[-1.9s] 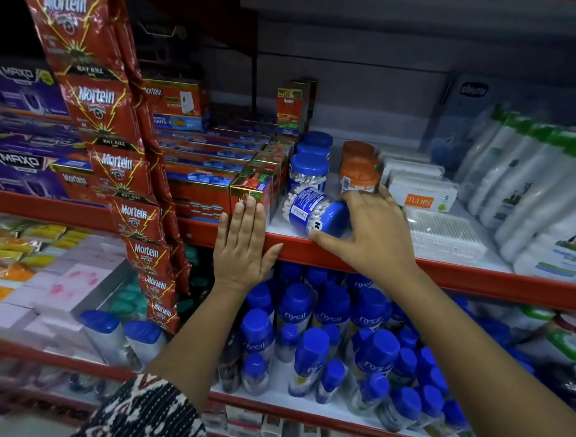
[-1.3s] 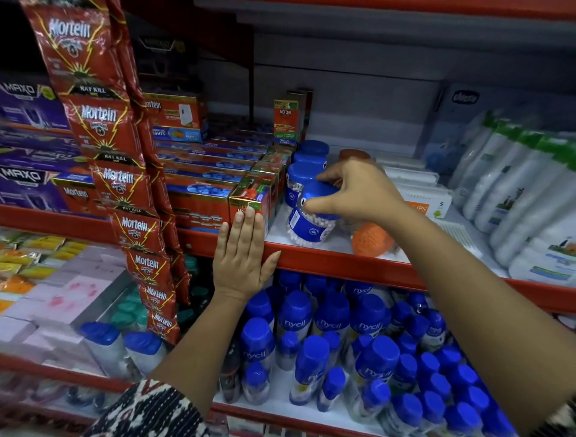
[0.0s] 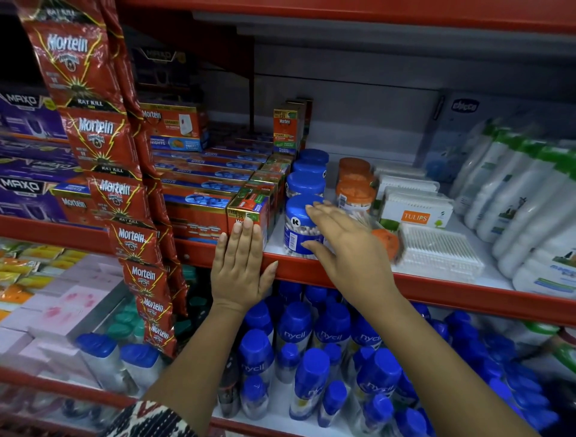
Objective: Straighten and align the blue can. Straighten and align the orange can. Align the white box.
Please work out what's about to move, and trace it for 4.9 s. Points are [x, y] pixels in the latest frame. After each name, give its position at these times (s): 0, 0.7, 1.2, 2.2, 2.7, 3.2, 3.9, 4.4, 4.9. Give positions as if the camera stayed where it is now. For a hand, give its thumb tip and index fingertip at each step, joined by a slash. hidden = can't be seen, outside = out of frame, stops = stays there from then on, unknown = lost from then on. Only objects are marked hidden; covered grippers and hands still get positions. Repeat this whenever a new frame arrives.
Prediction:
orange-lidded cotton bud can: [382, 240] [382, 240] [369, 239] [369, 235] [364, 234] [358, 232] stops
white Tulips cotton bud box: [438, 252] [438, 252] [438, 252] [438, 252] [438, 252] [438, 252] [438, 252] [438, 252] [460, 256]
left hand: [273, 257]/[254, 225] [272, 257]/[253, 224] [271, 257]/[252, 224] [272, 256]/[254, 224] [272, 257]/[253, 224] [272, 256]/[254, 223] [270, 254]/[251, 222] [441, 311]/[425, 255] [451, 256]/[410, 222]
right hand: [310, 244]/[310, 208] [302, 242]/[303, 203] [357, 250]/[387, 222] [356, 224]/[366, 216] [355, 235]/[368, 210] [357, 236]/[360, 215] [393, 246]/[404, 217] [460, 283]/[490, 259] [479, 266]/[488, 250]

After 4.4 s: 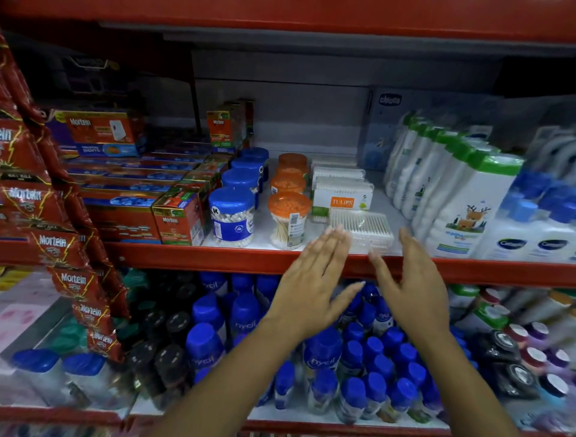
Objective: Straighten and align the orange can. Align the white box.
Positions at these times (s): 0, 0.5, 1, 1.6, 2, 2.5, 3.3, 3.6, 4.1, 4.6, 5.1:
white Tulips cotton bud box: [361, 231] [369, 229] [369, 224] [364, 222] [360, 222] [361, 224] [356, 222] [356, 221] [352, 221] [343, 225] [343, 225]
left hand: [358, 280]/[343, 232] [364, 230]/[333, 205] [352, 215]/[346, 218] [348, 230]/[329, 196] [350, 238]/[325, 201] [352, 240]/[327, 198] [339, 240]/[327, 207] [339, 241]/[328, 209] [336, 239]/[322, 206] [296, 238]/[294, 214] [208, 238]/[178, 202]
right hand: [373, 254]/[400, 231] [389, 237]/[402, 223] [382, 225]/[385, 217] [375, 237]/[392, 201] [375, 235]/[386, 213] [383, 243]/[395, 211] [374, 237]/[395, 203] [374, 237]/[395, 203] [372, 237]/[391, 203] [334, 237]/[353, 199] [240, 209]/[224, 180]

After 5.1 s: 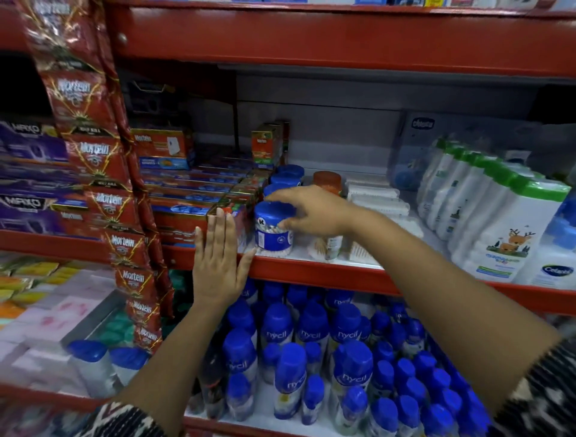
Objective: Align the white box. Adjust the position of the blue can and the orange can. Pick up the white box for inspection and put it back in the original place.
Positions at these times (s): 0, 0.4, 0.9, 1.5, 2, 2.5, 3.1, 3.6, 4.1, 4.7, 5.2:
orange-lidded cotton bud can: [326, 243] [326, 243] [326, 243] [326, 243] [326, 243] [321, 232] [319, 232] [319, 232] [321, 231] [337, 220] [337, 220]
left hand: [249, 247]/[226, 213] [243, 249]/[225, 217] [242, 249]/[225, 217] [242, 249]/[225, 217] [244, 249]/[226, 217] [242, 250]/[224, 218] [242, 249]/[224, 217] [242, 249]/[224, 217] [241, 250]/[224, 218] [287, 249]/[272, 209] [366, 211]/[348, 223]
right hand: [280, 221]/[266, 194] [287, 222]/[255, 197] [267, 220]/[257, 202] [253, 217]/[279, 200] [256, 217]/[277, 199] [340, 233]/[303, 207] [316, 228]/[308, 207] [302, 220]/[322, 205] [302, 221]/[323, 203] [380, 207]/[389, 196] [411, 217]/[410, 226]

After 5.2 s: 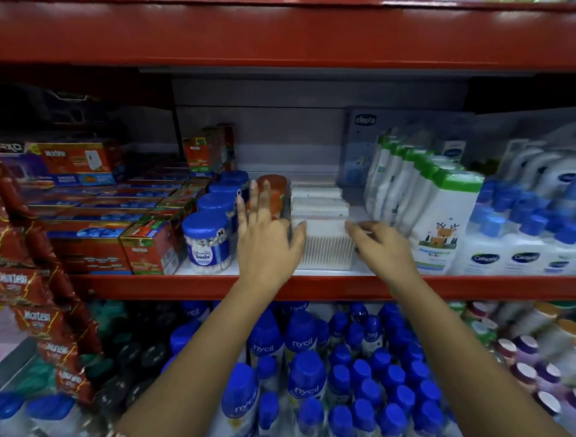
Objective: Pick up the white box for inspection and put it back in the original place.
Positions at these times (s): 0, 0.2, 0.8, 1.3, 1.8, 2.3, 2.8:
white Tulips cotton bud box: [323, 243] [329, 242] [336, 224] [353, 224] [342, 240] [335, 243] [331, 243]
left hand: [302, 217]/[288, 231] [306, 220]/[299, 229] [301, 211]/[299, 211] [320, 244]/[306, 211] [311, 264]/[301, 218] [318, 258]/[301, 220] [309, 255]/[300, 237]
right hand: [347, 220]/[352, 228] [349, 224]/[349, 237] [355, 254]/[374, 220] [378, 232]/[397, 207] [356, 248]/[372, 239] [349, 247]/[365, 237] [347, 253]/[363, 226]

